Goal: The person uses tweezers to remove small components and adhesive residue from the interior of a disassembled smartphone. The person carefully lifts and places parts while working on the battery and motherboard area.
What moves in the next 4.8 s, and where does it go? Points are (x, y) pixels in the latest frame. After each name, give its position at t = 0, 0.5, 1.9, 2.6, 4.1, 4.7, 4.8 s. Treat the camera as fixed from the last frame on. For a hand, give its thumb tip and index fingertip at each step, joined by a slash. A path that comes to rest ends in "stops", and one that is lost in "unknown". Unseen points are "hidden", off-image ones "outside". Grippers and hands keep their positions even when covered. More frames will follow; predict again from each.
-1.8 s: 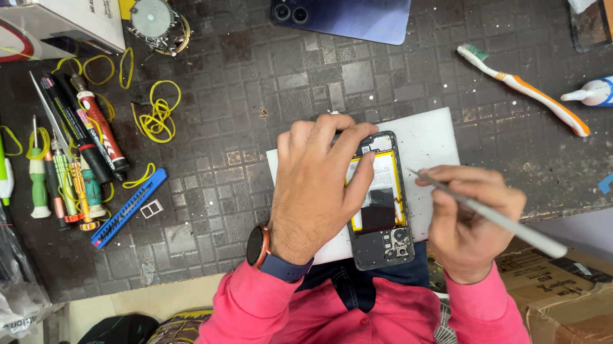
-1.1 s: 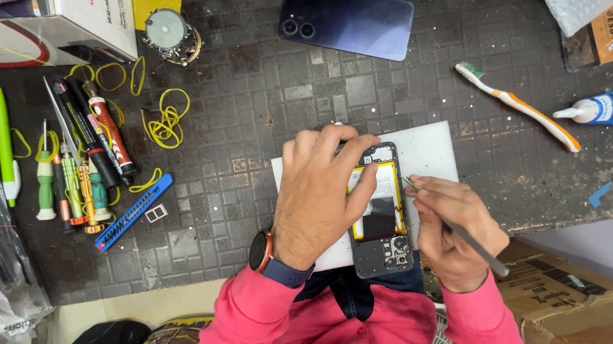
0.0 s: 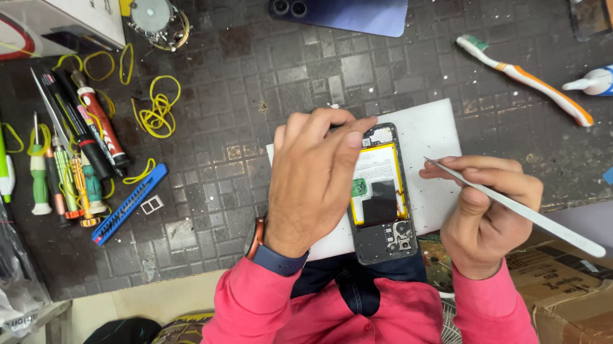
metal tweezers: (514, 205) (443, 292) (392, 275) (392, 242) (427, 224) (433, 230) (449, 250)
left hand: (355, 134)/(371, 119) (348, 131)/(364, 128) (325, 115)/(339, 123) (323, 117)/(337, 127) (345, 179)/(333, 184) (284, 168)/(282, 171) (263, 160)/(255, 164)
right hand: (467, 189)/(481, 177) (409, 261)/(428, 259) (363, 231)/(378, 249) (362, 210)/(384, 227) (393, 207)/(419, 210) (399, 210)/(418, 204) (422, 238)/(434, 227)

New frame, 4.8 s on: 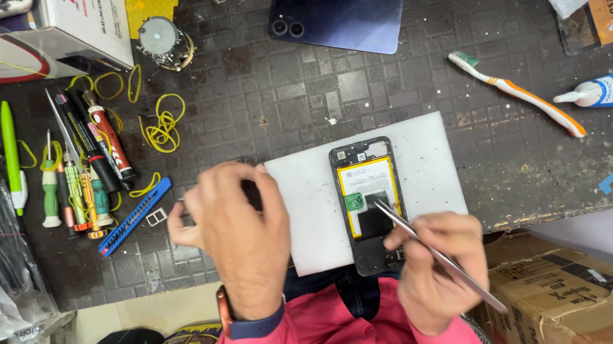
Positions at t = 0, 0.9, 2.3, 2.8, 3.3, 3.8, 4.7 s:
metal tweezers: (441, 256) (456, 230) (458, 228) (431, 218) (444, 237) (436, 236) (494, 219)
left hand: (263, 173)/(256, 176) (387, 159)/(388, 151) (397, 146)/(388, 138) (397, 149)/(388, 143) (392, 139)/(383, 135) (390, 138)/(381, 135) (401, 177)/(397, 169)
right hand: (414, 245)/(426, 234) (432, 207)/(448, 205) (435, 209)/(457, 220) (412, 189)/(428, 203) (423, 208)/(440, 222) (413, 200)/(430, 222) (471, 194)/(495, 205)

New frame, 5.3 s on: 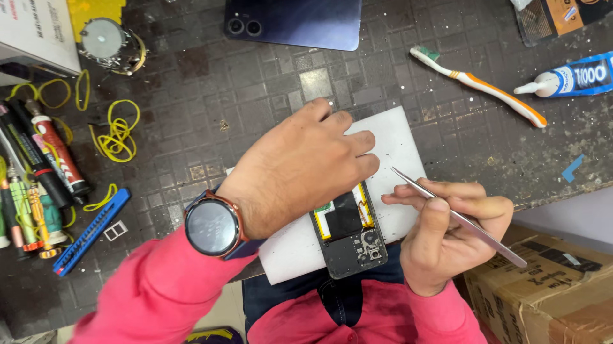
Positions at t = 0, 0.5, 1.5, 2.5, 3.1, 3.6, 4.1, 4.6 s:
metal tweezers: (459, 217) (461, 220) (449, 221) (449, 225) (449, 226) (450, 221) (457, 206) (465, 206)
left hand: (345, 171)/(344, 171) (345, 178)/(333, 171) (337, 145)/(335, 132) (348, 169)/(342, 162) (349, 174)/(344, 163) (300, 136)/(288, 142) (315, 155)/(286, 162) (336, 198)/(344, 177)
right hand: (438, 195)/(461, 203) (443, 199)/(467, 203) (425, 195)/(459, 204) (427, 198)/(456, 209) (430, 197)/(457, 209) (426, 195)/(459, 204) (430, 196)/(454, 198) (436, 195)/(460, 194)

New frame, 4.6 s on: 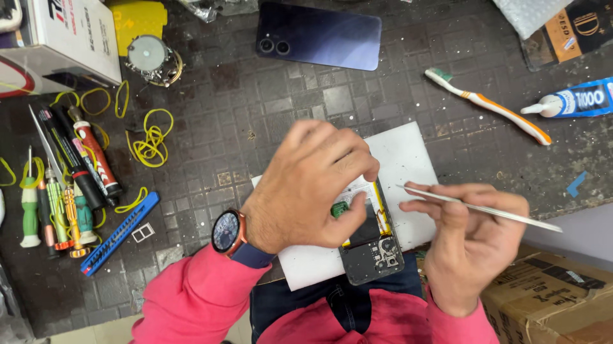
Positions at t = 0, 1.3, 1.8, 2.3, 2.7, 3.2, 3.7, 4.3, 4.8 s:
metal tweezers: (480, 208) (431, 261) (440, 265) (429, 260) (426, 259) (446, 247) (453, 258) (440, 250) (461, 239)
left hand: (357, 197)/(367, 177) (371, 205)/(371, 151) (371, 205)/(370, 150) (371, 205)/(368, 153) (369, 205)/(366, 157) (370, 206)/(367, 159) (370, 207)/(365, 159) (372, 208)/(373, 172) (372, 204)/(377, 184)
right hand: (452, 197)/(474, 197) (405, 229)/(423, 234) (410, 229)/(433, 237) (400, 222)/(417, 240) (394, 215)/(408, 227) (398, 202)/(414, 212) (402, 216)/(422, 226) (395, 208)/(411, 219) (407, 206)/(428, 212)

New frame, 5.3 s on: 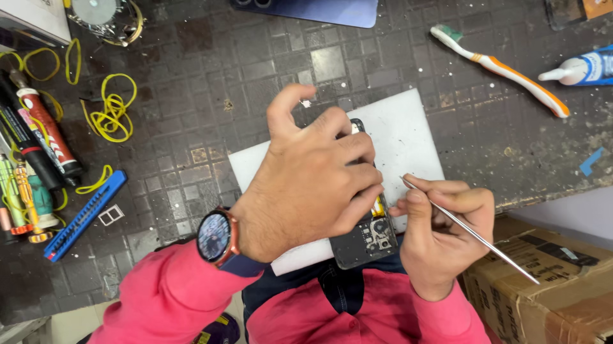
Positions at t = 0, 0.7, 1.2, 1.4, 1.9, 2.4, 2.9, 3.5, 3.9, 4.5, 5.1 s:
metal tweezers: (468, 229) (468, 237) (467, 238) (468, 237) (465, 234) (431, 241) (425, 245) (416, 236) (428, 242) (421, 232) (458, 233)
left hand: (377, 189)/(365, 187) (378, 184)/(362, 196) (376, 178)/(358, 165) (358, 148)/(345, 141) (359, 159)/(352, 134) (362, 167)/(355, 140) (362, 169)/(358, 147) (363, 171)/(358, 154) (364, 171)/(357, 154) (361, 169)/(359, 159) (365, 181)/(362, 173)
right hand: (415, 189)/(441, 197) (418, 191)/(443, 203) (417, 192)/(444, 202) (418, 191)/(446, 199) (428, 203)/(433, 189) (401, 211)/(420, 212) (396, 208)/(412, 222) (390, 199)/(403, 212) (393, 204)/(411, 213) (382, 187)/(398, 200) (408, 190)/(425, 202)

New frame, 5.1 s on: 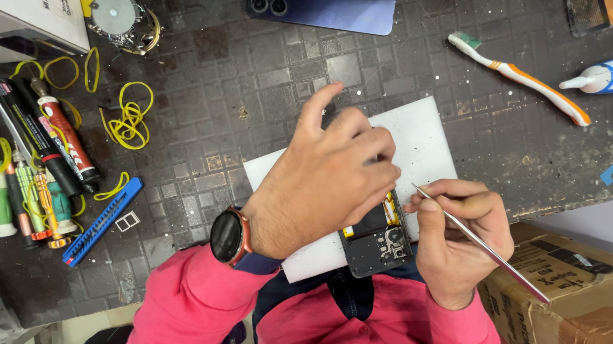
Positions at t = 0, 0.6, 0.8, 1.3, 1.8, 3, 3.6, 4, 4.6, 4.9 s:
metal tweezers: (480, 243) (482, 244) (480, 244) (482, 243) (447, 256) (449, 239) (451, 238) (452, 238) (455, 244) (458, 248)
left hand: (384, 188)/(381, 179) (385, 181)/(382, 171) (379, 180)/(384, 172) (390, 172)/(382, 161) (365, 162)/(347, 162) (362, 162)/(353, 152) (363, 175)/(348, 170) (330, 133)/(324, 122) (374, 153)/(375, 127) (375, 161)/(377, 128)
right hand: (427, 197)/(445, 210) (433, 197)/(453, 206) (433, 196)/(451, 208) (435, 196)/(458, 202) (414, 220)/(428, 222) (429, 219)/(442, 212) (431, 217)/(442, 213) (431, 217)/(443, 210) (433, 220)/(446, 217) (432, 221)/(445, 220)

